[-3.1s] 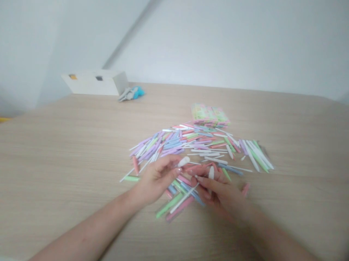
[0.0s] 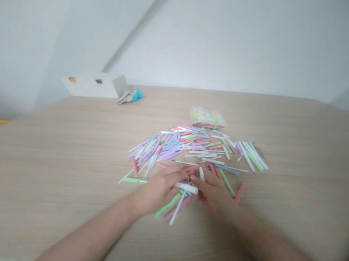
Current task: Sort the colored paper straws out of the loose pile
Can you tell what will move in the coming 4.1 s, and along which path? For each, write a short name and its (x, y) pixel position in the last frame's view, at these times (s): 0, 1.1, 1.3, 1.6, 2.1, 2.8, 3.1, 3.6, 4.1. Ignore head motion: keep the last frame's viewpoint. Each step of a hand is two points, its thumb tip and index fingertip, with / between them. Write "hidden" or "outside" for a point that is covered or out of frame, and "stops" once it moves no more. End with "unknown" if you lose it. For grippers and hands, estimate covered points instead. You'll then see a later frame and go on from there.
white pen barrel: (187, 188) (174, 166) (177, 167) (175, 166) (174, 166) (171, 162) (173, 166) stops
white tapered pen front section: (202, 175) (213, 229) (207, 218) (200, 207) (208, 165) (205, 173) stops
thin white pen refill: (178, 206) (204, 238) (205, 232) (205, 224) (203, 206) stops
left hand: (183, 182)/(194, 179) (175, 168)/(182, 167) (176, 168)/(183, 167) (176, 168)/(183, 167) (178, 168)/(182, 170) (182, 169)/(185, 168) (185, 174)/(187, 171) (185, 175)/(188, 170) (185, 175)/(187, 173)
right hand: (189, 175)/(187, 178) (212, 237)/(210, 246) unknown

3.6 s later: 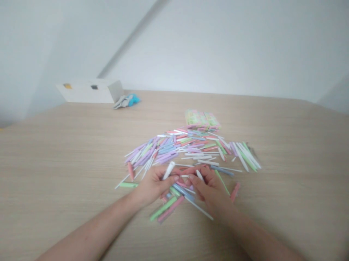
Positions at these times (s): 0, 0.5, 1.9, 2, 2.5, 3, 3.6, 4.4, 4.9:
white pen barrel: (169, 170) (169, 171) (172, 173) (173, 174) (175, 176) (178, 173) (179, 177) stops
white tapered pen front section: (200, 175) (200, 176) (193, 176) (193, 176) (193, 179) (205, 170) (199, 175) (194, 176) (197, 180)
small white pen plunger: (185, 176) (185, 176) (184, 178) (185, 178) (182, 180) (192, 170) hidden hidden hidden
left hand: (181, 178)/(184, 173) (180, 178)/(183, 176) (180, 179)/(181, 179) (180, 179)/(182, 180) (182, 182)/(183, 182) (177, 174)/(187, 173) (180, 178)/(189, 179) stops
right hand: (189, 175)/(186, 176) (190, 175)/(187, 175) (188, 176)/(186, 177) (188, 176)/(186, 178) (184, 179)/(185, 181) (197, 169)/(197, 170) (190, 175)/(188, 174) stops

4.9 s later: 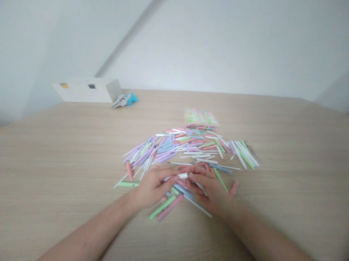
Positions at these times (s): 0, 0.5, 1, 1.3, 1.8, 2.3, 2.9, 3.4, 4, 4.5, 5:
white pen barrel: (179, 177) (179, 173) (173, 168) (170, 165) (170, 165) (170, 165) (180, 177) (181, 176) (183, 177) (177, 172) hidden
white tapered pen front section: (196, 178) (199, 182) hidden hidden hidden hidden hidden (208, 172) (203, 174) (205, 178) (206, 179)
thin white pen refill: (197, 205) (197, 205) (197, 205) (197, 205) (191, 202) (199, 202) (203, 165) (195, 169) (192, 171) (184, 164) hidden
left hand: (179, 178)/(188, 177) (177, 175)/(184, 173) (173, 168)/(178, 175) (172, 164)/(175, 169) (172, 163)/(175, 169) (172, 164)/(174, 171) (179, 177)/(184, 181) (181, 178)/(186, 183) (182, 179)/(189, 175) (176, 172)/(182, 170) unknown
right hand: (188, 175)/(188, 175) (194, 172)/(191, 171) (193, 179)/(191, 178) (197, 196)/(196, 200) (198, 203)/(196, 206) (199, 197)/(199, 198) (209, 162)/(209, 161) (196, 169)/(194, 169) (191, 171)/(188, 172) (198, 173)/(198, 167) (199, 175)/(198, 170)

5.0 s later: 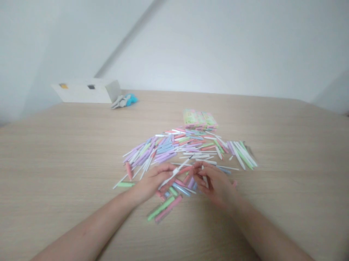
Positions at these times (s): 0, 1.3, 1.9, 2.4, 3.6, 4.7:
white pen barrel: hidden (174, 182) (170, 175) (170, 177) hidden hidden
white tapered pen front section: (205, 179) hidden (196, 190) (207, 174) (220, 171) (219, 172)
thin white pen refill: hidden (186, 174) (181, 164) (183, 168) (187, 174) (187, 175)

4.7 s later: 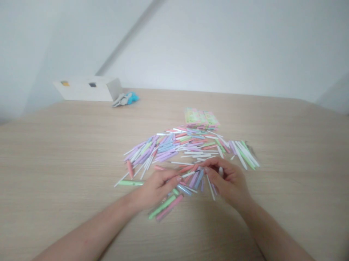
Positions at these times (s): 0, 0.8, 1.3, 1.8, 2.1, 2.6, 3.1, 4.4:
white tapered pen front section: (221, 172) (216, 174) (213, 174) (218, 171) (215, 166) (213, 165) (210, 164) hidden
thin white pen refill: (189, 174) (188, 176) (187, 175) (187, 174) (187, 174) (187, 174) (187, 174) (163, 145)
left hand: (181, 179)/(186, 186) (182, 182)/(186, 185) (181, 181)/(187, 182) (180, 179)/(183, 184) (180, 180)/(184, 184) (180, 180)/(184, 184) (180, 180)/(184, 185) (160, 151)/(164, 157)
right hand: (205, 168)/(202, 167) (200, 173)/(197, 172) (198, 172)/(196, 169) (213, 158)/(211, 163) (224, 150)/(220, 159) (223, 151)/(221, 154) (222, 152)/(217, 157) (146, 209)/(142, 208)

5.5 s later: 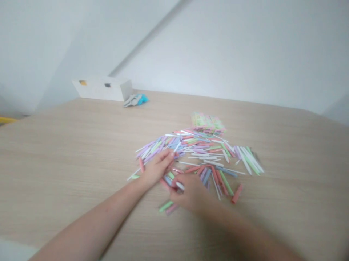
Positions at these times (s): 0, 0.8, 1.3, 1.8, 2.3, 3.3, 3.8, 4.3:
white tapered pen front section: (181, 186) (227, 167) (226, 169) (224, 171) (218, 172) (229, 168) (220, 164) (215, 165)
thin white pen refill: (177, 147) (194, 171) stops
left hand: (175, 153)/(177, 158) (189, 174)/(194, 176) (189, 176)/(194, 177) (189, 176)/(193, 179) (190, 177)/(194, 180) stops
right hand: (174, 189)/(173, 191) (215, 162)/(214, 161) (212, 165)/(211, 164) (209, 167)/(208, 166) (203, 170)/(202, 169) (230, 156)/(225, 158) (230, 156)/(225, 158) (224, 157)/(219, 160)

